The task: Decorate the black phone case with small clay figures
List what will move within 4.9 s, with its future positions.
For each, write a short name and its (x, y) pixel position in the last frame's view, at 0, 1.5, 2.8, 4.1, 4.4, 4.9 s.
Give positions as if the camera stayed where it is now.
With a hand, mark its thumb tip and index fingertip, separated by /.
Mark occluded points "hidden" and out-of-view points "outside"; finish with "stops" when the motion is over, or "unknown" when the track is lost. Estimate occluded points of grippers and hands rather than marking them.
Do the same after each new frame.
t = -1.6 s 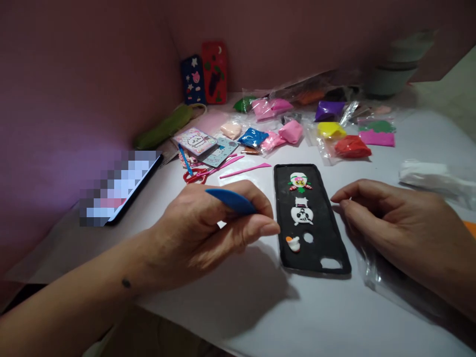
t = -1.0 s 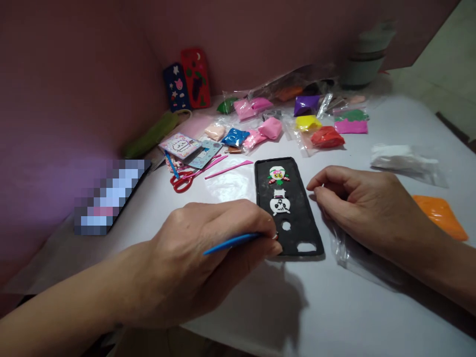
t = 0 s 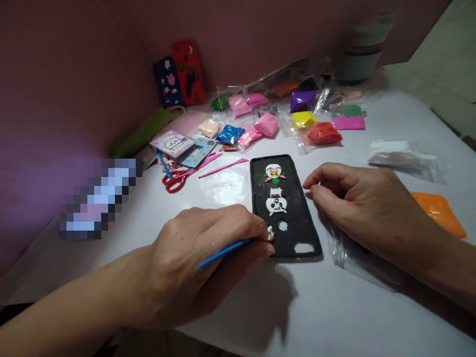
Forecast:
blue plastic sculpting tool: (232, 248) (173, 213) (179, 210) (218, 236) (230, 244) (234, 244)
left hand: (260, 242)/(260, 248) (210, 217)/(207, 226) (197, 214)/(198, 226) unknown

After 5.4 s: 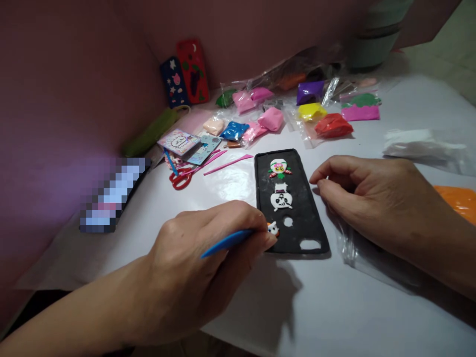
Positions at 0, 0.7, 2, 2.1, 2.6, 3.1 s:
blue plastic sculpting tool: (236, 238) (235, 238) (230, 235) (220, 232) (214, 187) (187, 202)
left hand: (260, 236)/(262, 242) (260, 237)/(261, 243) (259, 233)/(260, 241) (257, 229)/(257, 240) (229, 171)/(227, 200) (214, 196)/(189, 247)

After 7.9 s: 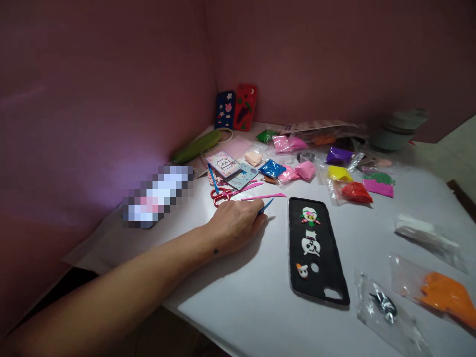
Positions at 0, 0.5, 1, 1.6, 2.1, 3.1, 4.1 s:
blue plastic sculpting tool: (261, 210) (263, 210) (262, 211) (261, 224) stops
clear bag of black clay: (386, 310) (386, 310) (395, 318) (409, 330) (433, 348) outside (438, 340)
left hand: (263, 215)/(255, 219) (264, 216)/(256, 219) (265, 216)/(258, 215) (267, 213)/(259, 209) (288, 241)/(283, 230) outside (350, 325)/(362, 356)

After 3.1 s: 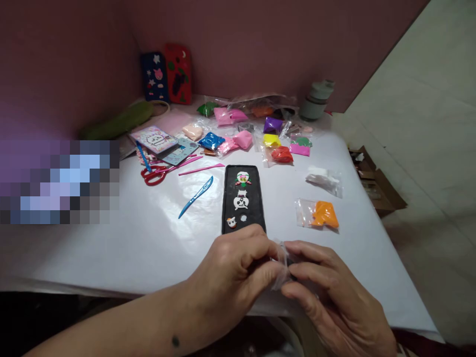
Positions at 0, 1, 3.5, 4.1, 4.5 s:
clear bag of black clay: (284, 266) (305, 241) stops
left hand: (278, 263)/(287, 271) (240, 247)/(247, 265) (237, 259)/(242, 272) (242, 259)/(244, 283) (241, 263)/(244, 288)
right hand: (292, 286)/(288, 276) (304, 248)/(302, 231) (263, 278)/(253, 265) (253, 285)/(239, 263) (255, 291)/(241, 268)

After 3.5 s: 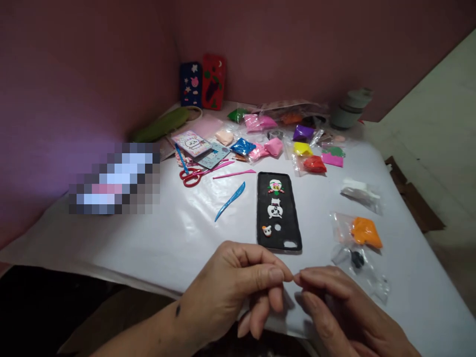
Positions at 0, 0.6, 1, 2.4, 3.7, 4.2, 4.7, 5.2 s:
tiny black clay strip: hidden hidden hidden (284, 277) hidden hidden (231, 231) (231, 231)
left hand: (287, 270)/(291, 283) (290, 270)/(292, 295) (289, 274)/(291, 300) (283, 269)/(279, 287) (275, 264)/(277, 278) (230, 229)/(235, 229) (225, 228)/(235, 223) (258, 257)/(273, 258)
right hand: (310, 292)/(304, 278) (299, 298)/(288, 274) (300, 304)/(288, 279) (307, 278)/(310, 293) (322, 274)/(314, 275) (305, 265)/(295, 270) (298, 265)/(297, 270) (298, 256)/(291, 270)

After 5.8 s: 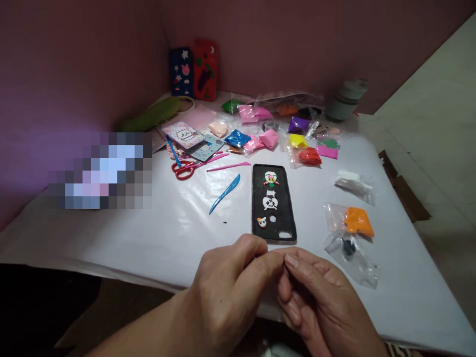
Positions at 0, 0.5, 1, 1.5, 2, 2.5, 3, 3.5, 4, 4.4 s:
blue plastic sculpting tool: (225, 193) (225, 193) (225, 193) (225, 193) (225, 193) (225, 193) (225, 193) (224, 193) (223, 187) (208, 195)
black phone case with clay figures: (273, 203) (273, 203) (273, 203) (280, 211) (274, 210) (277, 213) (289, 202) (288, 203) stops
left hand: (267, 282)/(287, 263) (246, 249)/(256, 259) (251, 243)/(251, 258) (247, 234)/(253, 239) (239, 234)/(241, 248) (241, 233)/(247, 239) (238, 232)/(251, 229) (217, 201)/(219, 200) (212, 198)/(215, 202) (222, 204)/(224, 211)
right hand: (281, 251)/(284, 290) (290, 262)/(277, 267) (320, 213)/(311, 207) (277, 213)/(278, 213) (273, 216)/(270, 208) (278, 215)/(277, 206) (289, 204)/(290, 190) (289, 207)/(289, 195) (287, 210)/(286, 198) (286, 208)/(286, 198)

